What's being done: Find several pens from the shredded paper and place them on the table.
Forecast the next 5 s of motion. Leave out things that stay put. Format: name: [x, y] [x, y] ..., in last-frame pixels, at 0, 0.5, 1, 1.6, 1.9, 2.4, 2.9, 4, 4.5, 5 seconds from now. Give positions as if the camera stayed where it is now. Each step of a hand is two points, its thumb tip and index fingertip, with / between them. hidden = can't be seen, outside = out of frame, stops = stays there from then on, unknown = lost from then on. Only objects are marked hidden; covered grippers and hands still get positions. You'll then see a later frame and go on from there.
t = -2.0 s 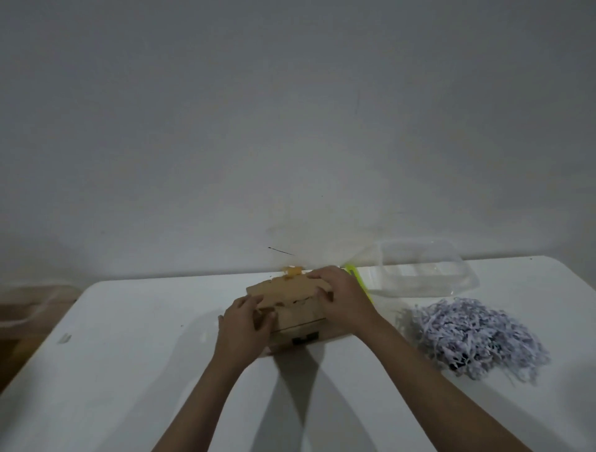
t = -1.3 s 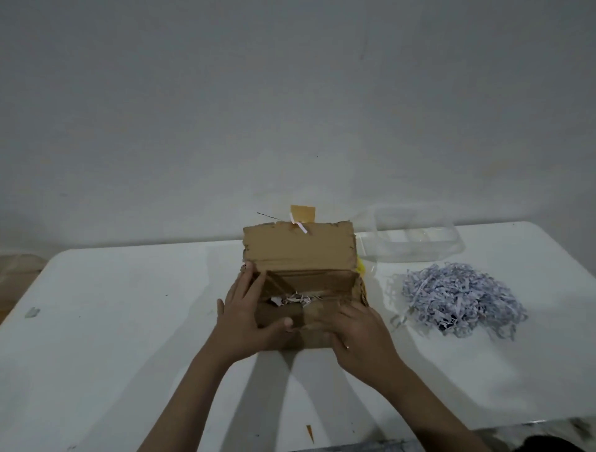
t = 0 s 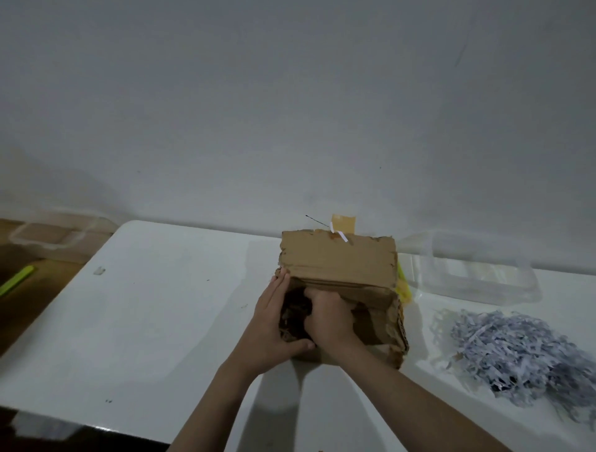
brown cardboard box: [343, 298] [342, 296] [339, 301] [340, 303] [340, 304] [330, 322] [340, 331] [348, 334] [349, 333] [368, 345]
small clump of paper shreds: [314, 315] [302, 316] [426, 296] hidden hidden hidden hidden hidden hidden hidden
thin paper strip: hidden hidden [308, 315] [308, 315] [308, 315] hidden hidden hidden [351, 345] [502, 329]
left hand: [318, 340]/[290, 270] [318, 342]/[288, 269] [329, 343]/[289, 273] [328, 344]/[292, 277] [329, 343]/[292, 277] [321, 337]/[300, 303] [354, 378]/[331, 304] [355, 381]/[334, 309] [355, 383]/[333, 309] [381, 378]/[363, 338]
right hand: [311, 311]/[302, 305] [309, 313]/[306, 311] [425, 296]/[429, 301] [464, 325]/[464, 320] [449, 313]/[454, 321] [371, 330]/[375, 314] [377, 319]/[379, 295] [341, 357]/[354, 356] [353, 333]/[356, 339] [511, 335]/[501, 332]

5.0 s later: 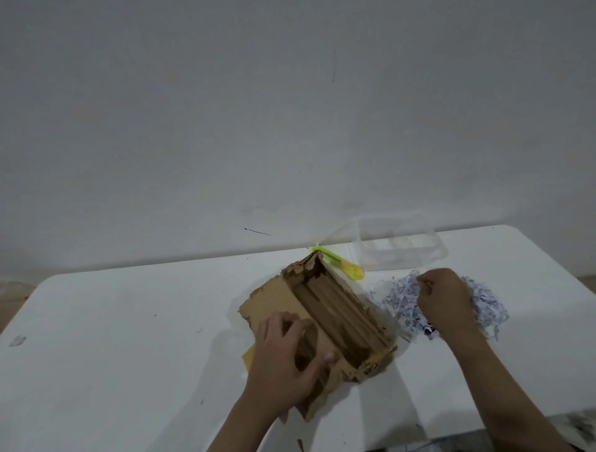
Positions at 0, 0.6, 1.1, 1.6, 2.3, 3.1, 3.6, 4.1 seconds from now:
brown cardboard box: [319, 326] [316, 327] [303, 314] [306, 294] [293, 314] [306, 313] stops
pile of shredded paper: [447, 304] [447, 304] [447, 304] [447, 304] [478, 299] [454, 301] [459, 295] [447, 297]
left hand: [333, 350]/[315, 323] [329, 329]/[310, 293] [305, 322]/[289, 295] [324, 326]/[273, 291] [388, 297]/[363, 277] [422, 313]/[426, 303] [439, 326]/[443, 297] [423, 331]/[424, 299]
right hand: [429, 287]/[423, 287] [369, 320]/[362, 316] [335, 313]/[344, 314] [347, 299]/[349, 277] [425, 290]/[424, 280] [487, 314]/[483, 302] [459, 322]/[448, 311] [468, 320]/[465, 315]

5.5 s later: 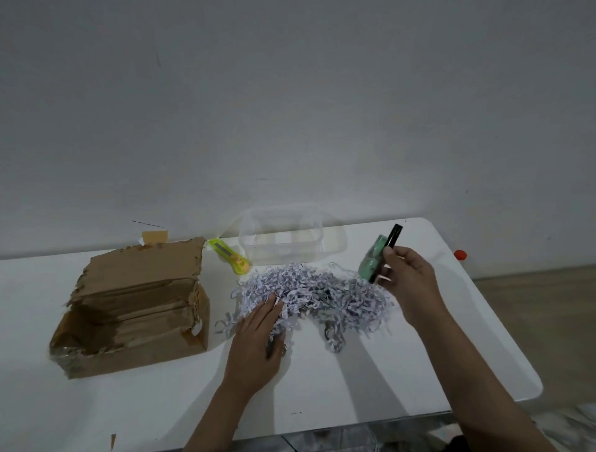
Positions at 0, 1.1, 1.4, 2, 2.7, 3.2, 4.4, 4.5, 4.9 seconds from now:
pile of shredded paper: [309, 298] [307, 299] [308, 302] [298, 312] stops
black pen and green highlighter: [380, 254] [400, 270] stops
gold pen and green highlighter: hidden hidden hidden [327, 287] [323, 292] [319, 293] [319, 288] [319, 285] [312, 281]
left hand: [279, 331]/[281, 299] [305, 319]/[285, 278] [312, 309]/[305, 277] [293, 330]/[286, 307] [292, 328]/[285, 306] [291, 327]/[283, 307] stops
right hand: [383, 251]/[382, 254] [340, 303]/[338, 286] [338, 317]/[333, 307] [336, 284]/[333, 278] [328, 281]/[318, 278] [326, 288]/[318, 285] [327, 288]/[324, 279] [318, 288]/[318, 273] [308, 282]/[310, 268]

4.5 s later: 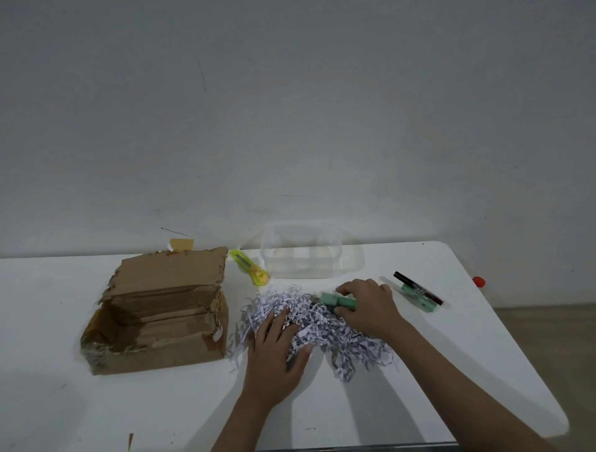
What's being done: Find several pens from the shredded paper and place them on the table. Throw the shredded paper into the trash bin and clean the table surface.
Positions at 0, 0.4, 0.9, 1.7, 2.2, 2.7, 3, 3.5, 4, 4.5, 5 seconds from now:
pile of shredded paper: [314, 329] [314, 330] [320, 335] [322, 334] [322, 333] [325, 332] [318, 329] [315, 328] [315, 318] [343, 323] [424, 394]
gold pen and green highlighter: [337, 302] [330, 297] [329, 303] [388, 246] [433, 279] [429, 284] stops
left hand: [308, 343]/[302, 323] [308, 342]/[302, 325] [309, 342]/[302, 326] [309, 343]/[303, 324] [310, 342]/[304, 325] [300, 338]/[275, 306] [297, 317]/[258, 285] [312, 302]/[313, 286] [299, 294]/[301, 279] [330, 301]/[344, 289] [419, 360]/[426, 359]
right hand: [336, 305]/[336, 289] [326, 298]/[328, 284] [336, 300]/[318, 299] [393, 246]/[398, 233] [431, 271]/[423, 268] [369, 334]/[382, 291] [343, 358]/[360, 289] [308, 357]/[314, 283] [303, 327]/[316, 280] [343, 308]/[346, 293] [435, 378]/[458, 368]

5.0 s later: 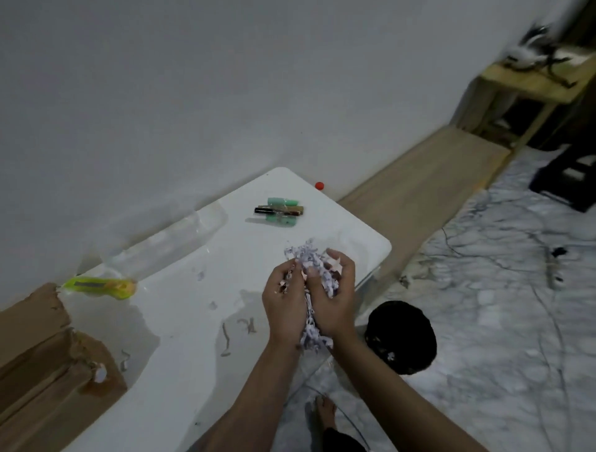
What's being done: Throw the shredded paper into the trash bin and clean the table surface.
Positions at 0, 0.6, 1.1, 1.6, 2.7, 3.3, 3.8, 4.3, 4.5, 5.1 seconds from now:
brown cardboard box: [47, 373] [47, 373] [47, 373] [47, 373] [47, 373] [47, 373] outside [2, 405] [2, 403] outside
pile of shredded paper: [310, 284] [416, 289] [426, 327] [409, 329] [388, 354] stops
small paper scraps: [237, 331] [237, 331] [237, 331] [237, 331] [237, 331] [212, 322] [192, 314] [205, 319] [205, 316] [188, 331]
left hand: [297, 264]/[301, 260] [427, 269]/[435, 261] [450, 296]/[452, 301] [436, 284]/[423, 303] [359, 258]/[357, 244] [172, 353]/[148, 343] [164, 357]/[135, 353] [166, 357]/[148, 355] [162, 356]/[137, 366] [163, 372]/[162, 349]
right hand: [312, 269]/[322, 252] [438, 269]/[438, 263] [456, 298]/[451, 300] [440, 306]/[442, 318] [385, 287]/[387, 278] [176, 351]/[200, 279] [179, 331]/[174, 310] [189, 299]/[186, 274] [196, 318]/[183, 295] [188, 345]/[169, 304]

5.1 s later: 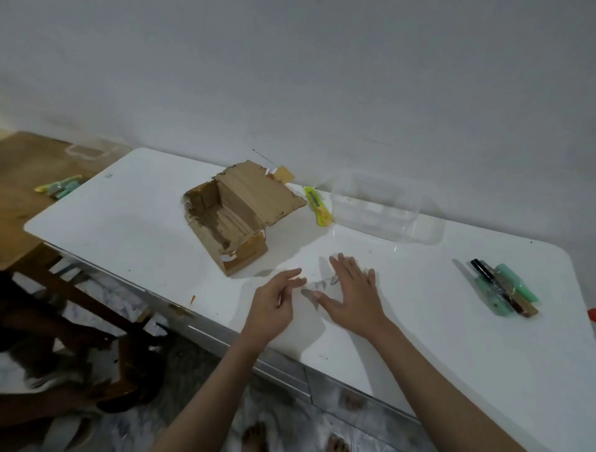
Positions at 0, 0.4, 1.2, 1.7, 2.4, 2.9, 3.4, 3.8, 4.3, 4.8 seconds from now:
small paper scraps: [322, 282] [319, 300] [312, 336] [322, 340] [336, 347] [341, 357] [337, 353] [338, 350] [405, 377] outside
left hand: [288, 286]/[301, 274] [237, 294]/[248, 284] [241, 291]/[249, 281] [243, 294]/[249, 281] [242, 295]/[249, 280] [244, 295]/[249, 280] [243, 296]/[248, 280] [243, 297]/[249, 282] [323, 334]/[323, 304] [332, 341]/[324, 309]
right hand: [313, 290]/[332, 254] [271, 323]/[283, 279] [328, 338]/[315, 324] [305, 338]/[317, 321] [329, 337]/[330, 335] [337, 370]/[365, 333] [330, 353]/[338, 337] [345, 347]/[340, 347] [401, 365]/[400, 366] outside

